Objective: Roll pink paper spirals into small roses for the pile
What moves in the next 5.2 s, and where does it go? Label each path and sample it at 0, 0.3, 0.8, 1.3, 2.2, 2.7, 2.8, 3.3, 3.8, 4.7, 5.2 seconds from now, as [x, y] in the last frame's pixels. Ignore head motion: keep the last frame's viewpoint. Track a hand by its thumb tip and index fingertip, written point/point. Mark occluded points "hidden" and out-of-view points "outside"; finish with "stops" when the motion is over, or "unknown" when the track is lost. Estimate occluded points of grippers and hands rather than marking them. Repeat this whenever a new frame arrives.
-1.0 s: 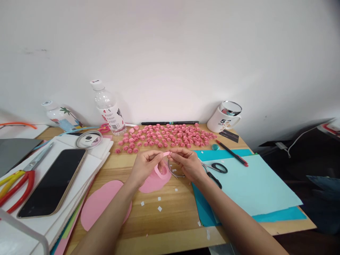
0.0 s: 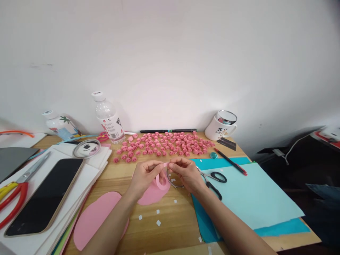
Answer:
left hand: [165, 164]/[168, 172] [164, 162]/[166, 173] [163, 162]/[166, 170] [166, 163]/[167, 174] [165, 162]/[168, 165] [164, 163]/[168, 167] [164, 163]/[168, 166] [164, 163]/[168, 168] [164, 162]/[167, 167] [165, 163]/[169, 165] [165, 162]/[168, 168]

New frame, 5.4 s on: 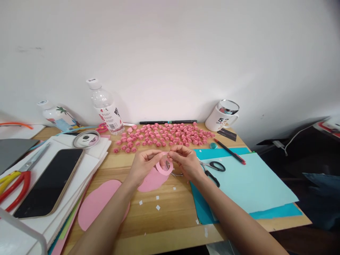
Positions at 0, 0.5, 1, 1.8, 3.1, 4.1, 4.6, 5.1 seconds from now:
left hand: [165, 153]/[168, 158] [164, 152]/[168, 155] [164, 152]/[167, 158] [164, 152]/[167, 151] [165, 152]/[168, 156] [166, 155]/[168, 162] [168, 157]/[167, 161] [160, 150]/[159, 154]
right hand: [170, 153]/[171, 150] [170, 153]/[169, 148] [169, 153]/[169, 149] [171, 151]/[169, 148] [169, 153]/[168, 150] [166, 159]/[169, 153] [163, 163]/[166, 154] [167, 156]/[165, 156]

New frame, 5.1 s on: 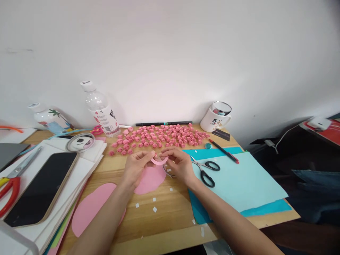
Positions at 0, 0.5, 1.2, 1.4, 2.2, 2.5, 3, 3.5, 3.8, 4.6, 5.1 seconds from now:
pink paper spiral strip: [159, 161] [165, 156] [159, 158] [164, 152] [165, 165] [161, 163] [160, 156] [161, 157] [161, 156] [161, 154] [163, 153]
left hand: [156, 152]/[156, 156] [162, 157]/[161, 161] [159, 153]/[158, 153] [162, 157]/[161, 156] [170, 167]/[164, 155] [170, 168]/[168, 172] [159, 155]/[160, 156] [160, 154]/[161, 157] [160, 154]/[161, 155] [159, 154]/[158, 150] [161, 155]/[160, 151]
right hand: [164, 158]/[162, 157] [165, 155]/[164, 151] [163, 158]/[164, 150] [165, 155]/[169, 146] [163, 159]/[165, 146] [162, 160]/[162, 148] [167, 158]/[166, 155] [158, 163]/[160, 163] [162, 160]/[160, 162] [164, 153]/[164, 153] [164, 155]/[163, 145]

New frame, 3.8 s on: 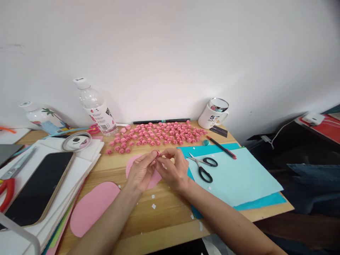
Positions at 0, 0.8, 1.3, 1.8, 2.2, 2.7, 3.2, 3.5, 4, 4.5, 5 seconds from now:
left hand: [157, 152]/[158, 153] [157, 152]/[156, 148] [158, 153]/[158, 149] [158, 152]/[156, 149] [157, 152]/[155, 149] [158, 154]/[159, 151] [160, 155]/[153, 145] [160, 156]/[156, 149] [161, 155]/[158, 151] [160, 155]/[158, 153] [155, 152]/[155, 153]
right hand: [160, 158]/[157, 160] [162, 151]/[161, 151] [161, 152]/[161, 143] [161, 151]/[162, 155] [160, 153]/[161, 153] [160, 156]/[160, 145] [161, 154]/[160, 153] [161, 154]/[159, 154] [161, 156]/[160, 153] [159, 159]/[159, 154] [158, 161]/[157, 162]

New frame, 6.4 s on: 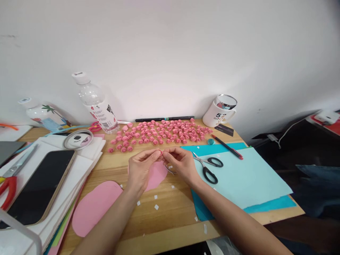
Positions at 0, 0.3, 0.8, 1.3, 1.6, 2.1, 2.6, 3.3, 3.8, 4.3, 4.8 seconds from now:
left hand: [161, 153]/[159, 150] [161, 153]/[160, 149] [162, 154]/[162, 151] [163, 155]/[165, 152] [164, 157]/[166, 154] [165, 157]/[167, 155] [165, 157]/[167, 155] [163, 157]/[162, 152] [163, 158]/[165, 156] [166, 158]/[167, 154] [164, 157]/[164, 151]
right hand: [164, 153]/[163, 155] [164, 154]/[162, 155] [166, 155]/[161, 154] [169, 155]/[162, 154] [170, 155]/[164, 154] [169, 156]/[166, 154] [171, 155]/[166, 152] [167, 157]/[168, 152] [167, 157]/[168, 152] [168, 154]/[171, 153] [167, 157]/[169, 156]

